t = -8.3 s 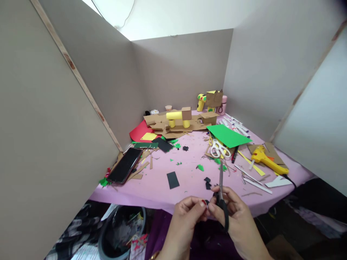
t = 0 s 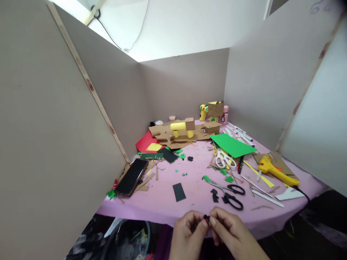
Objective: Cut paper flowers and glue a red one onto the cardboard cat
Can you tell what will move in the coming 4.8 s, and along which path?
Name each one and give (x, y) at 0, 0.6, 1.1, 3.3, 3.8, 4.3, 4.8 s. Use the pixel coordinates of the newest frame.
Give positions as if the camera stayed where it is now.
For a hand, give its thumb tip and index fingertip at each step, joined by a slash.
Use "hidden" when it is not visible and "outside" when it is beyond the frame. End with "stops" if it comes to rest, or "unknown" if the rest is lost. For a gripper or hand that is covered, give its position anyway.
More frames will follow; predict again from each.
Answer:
small black paper flower: (207, 217) (191, 153) (195, 153) stops
black paper rectangle: (179, 191) (179, 191) (179, 191) (219, 233) (220, 237) stops
left hand: (209, 220)/(207, 227) (191, 151)/(189, 150) (180, 159)/(180, 159) (222, 236)/(207, 227) (219, 231)/(217, 237) (220, 232)/(214, 227) (220, 233)/(214, 230)
right hand: (207, 215)/(214, 232) (212, 204)/(214, 215) (213, 207)/(215, 218) (224, 233)/(227, 252) (225, 236)/(224, 249) (225, 235)/(220, 232) (224, 234)/(222, 241)

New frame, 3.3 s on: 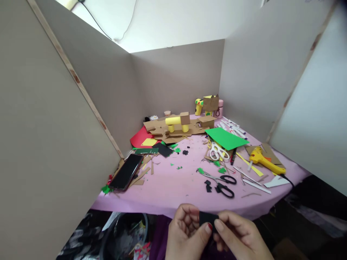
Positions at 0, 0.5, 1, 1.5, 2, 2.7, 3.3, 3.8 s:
black paper rectangle: (208, 220) (210, 224) (209, 223) (210, 225) (210, 225) (211, 227) (210, 232) (206, 221)
left hand: (211, 223)/(198, 216) (209, 219)/(207, 224) (210, 219)/(205, 215) (210, 220)/(205, 218) (208, 222)/(206, 219) (209, 221)/(207, 220) (207, 221)/(208, 219) (209, 216)/(205, 231)
right hand: (214, 220)/(216, 237) (214, 222)/(214, 234) (215, 222)/(210, 219) (213, 221)/(212, 228) (213, 220)/(215, 232) (214, 221)/(213, 224) (213, 223)/(218, 238) (213, 217)/(217, 234)

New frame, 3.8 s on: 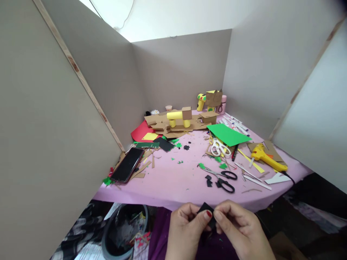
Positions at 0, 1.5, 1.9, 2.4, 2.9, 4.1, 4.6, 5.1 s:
black paper rectangle: (208, 214) (205, 212) (215, 223) (214, 217) (216, 225) (213, 221) stops
left hand: (210, 209)/(206, 224) (200, 203)/(197, 218) (200, 200)/(204, 222) (201, 212)/(200, 235) (213, 238)/(217, 235) (209, 220)/(203, 215) (210, 220)/(210, 231) (208, 222)/(211, 235)
right hand: (215, 211)/(218, 227) (211, 212)/(220, 231) (213, 206)/(218, 223) (214, 201)/(217, 217) (213, 213)/(217, 229) (217, 224)/(219, 243) (219, 223)/(222, 244) (214, 222)/(215, 237)

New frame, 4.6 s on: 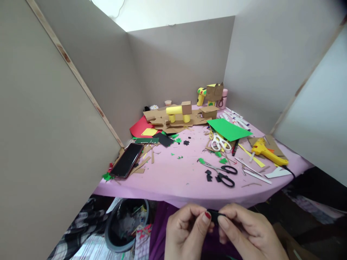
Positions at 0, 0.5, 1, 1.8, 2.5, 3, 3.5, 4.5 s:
black paper rectangle: (214, 215) (213, 216) (211, 213) (210, 208) (208, 209) (209, 207) (208, 210) (209, 211)
left hand: (210, 215)/(210, 226) (208, 216)/(210, 229) (208, 214)/(209, 230) (209, 207)/(207, 218) (205, 205)/(206, 216) (205, 207)/(207, 220) (201, 206)/(202, 225) (202, 207)/(201, 212)
right hand: (219, 218)/(221, 238) (214, 217)/(214, 231) (213, 213)/(220, 232) (213, 214)/(210, 206) (213, 205)/(212, 212) (211, 208)/(213, 224) (212, 211)/(219, 226) (214, 209)/(215, 222)

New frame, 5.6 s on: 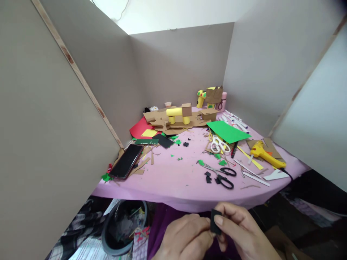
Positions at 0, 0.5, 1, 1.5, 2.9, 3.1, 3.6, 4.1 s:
black paper rectangle: (216, 222) (214, 221) (213, 217) (212, 219) (210, 214) stops
left hand: (209, 243)/(215, 237) (207, 233)/(215, 234) (209, 221)/(206, 228) (210, 222)/(205, 229) (206, 219)/(210, 227) (206, 216)/(205, 224) (206, 218)/(202, 224) (206, 214)/(198, 217)
right hand: (213, 216)/(216, 229) (214, 218)/(217, 233) (216, 218)/(222, 243) (215, 219)/(221, 242) (213, 210)/(219, 233) (210, 212)/(218, 236) (211, 216)/(216, 238) (210, 215)/(216, 233)

